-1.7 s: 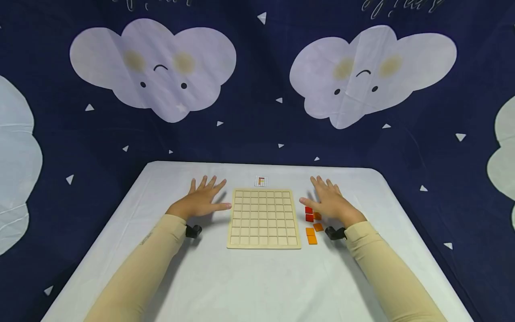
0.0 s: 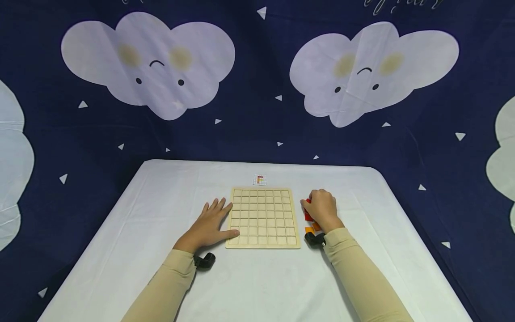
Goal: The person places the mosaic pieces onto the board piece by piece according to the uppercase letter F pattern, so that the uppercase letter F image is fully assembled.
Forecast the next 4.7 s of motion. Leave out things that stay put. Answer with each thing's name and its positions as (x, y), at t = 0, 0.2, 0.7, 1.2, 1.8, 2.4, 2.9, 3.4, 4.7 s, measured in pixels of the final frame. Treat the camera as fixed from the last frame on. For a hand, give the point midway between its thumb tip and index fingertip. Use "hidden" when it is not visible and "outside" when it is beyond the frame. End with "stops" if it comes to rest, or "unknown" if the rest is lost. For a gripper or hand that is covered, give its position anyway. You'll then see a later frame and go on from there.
red square tile: (309, 201) (309, 200) (307, 199) (302, 197) (296, 197) (281, 195) (266, 197) (256, 198) (253, 198)
right hand: (307, 201) (308, 201) (307, 197) (301, 197) (295, 196) (279, 195) (265, 197) (255, 197) (252, 198)

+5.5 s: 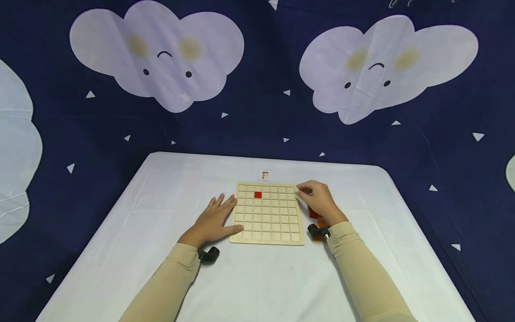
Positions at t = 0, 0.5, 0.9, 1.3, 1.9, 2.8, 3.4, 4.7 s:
red square tile: (312, 206) (312, 206) (312, 206) (312, 206) (311, 206) (305, 203) (289, 197) (267, 195)
right hand: (298, 190) (315, 197) (322, 203) (314, 204) (313, 205) (305, 202) (289, 196) (267, 194)

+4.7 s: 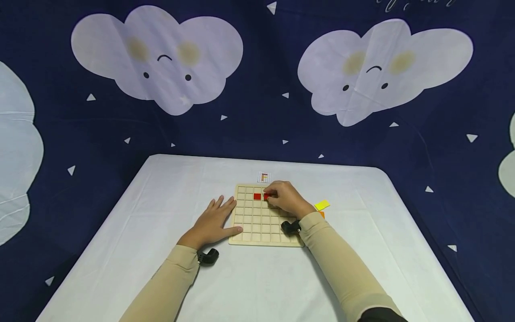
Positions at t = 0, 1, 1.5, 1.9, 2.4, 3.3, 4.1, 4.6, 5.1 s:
red square tile: (312, 216) (312, 216) (312, 216) (312, 216) (312, 216) (312, 217) (308, 214) (299, 205) (283, 198)
right hand: (267, 196) (264, 195) (274, 195) (304, 202) (319, 207) (313, 216) (309, 213) (299, 204) (282, 198)

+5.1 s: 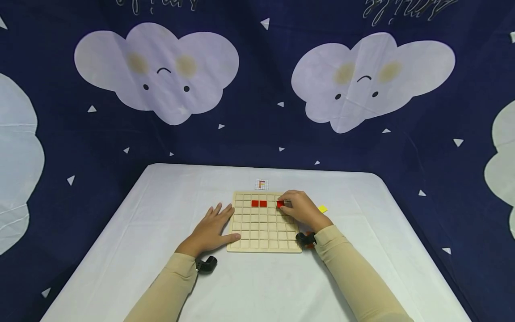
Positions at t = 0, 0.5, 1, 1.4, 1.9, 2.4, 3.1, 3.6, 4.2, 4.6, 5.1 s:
orange square tile: hidden hidden hidden hidden (318, 220) (317, 221) (317, 221) (318, 221) (317, 221) (317, 221) (305, 216)
right hand: (279, 204) (271, 203) (270, 202) (275, 201) (314, 206) (319, 217) (317, 220) (318, 221) (318, 220) (318, 220) (305, 215)

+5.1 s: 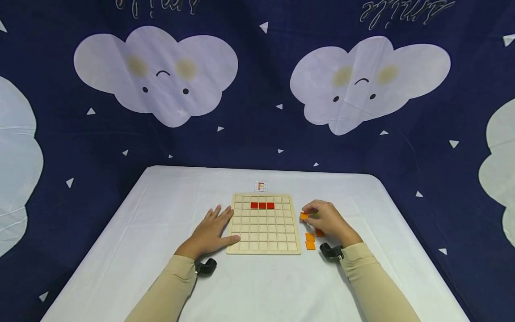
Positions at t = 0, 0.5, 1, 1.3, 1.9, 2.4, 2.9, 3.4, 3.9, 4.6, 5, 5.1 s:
orange square tile: (304, 217) (274, 218) (257, 214) stops
right hand: (304, 217) (274, 217) (257, 213) (253, 212) (252, 212) (254, 212) (260, 210) (300, 214) (316, 228) (318, 234) (316, 230) (315, 229)

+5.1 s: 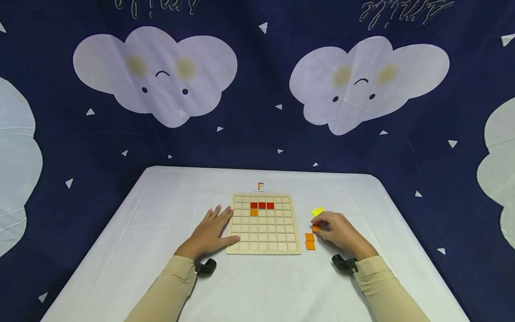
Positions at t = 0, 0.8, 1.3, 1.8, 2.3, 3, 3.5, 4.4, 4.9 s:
orange square tile: (315, 229) (291, 218) (265, 220) (253, 220) stops
right hand: (315, 229) (290, 217) (265, 219) (252, 219) (251, 218) (253, 219) (288, 219) (311, 235) (312, 231)

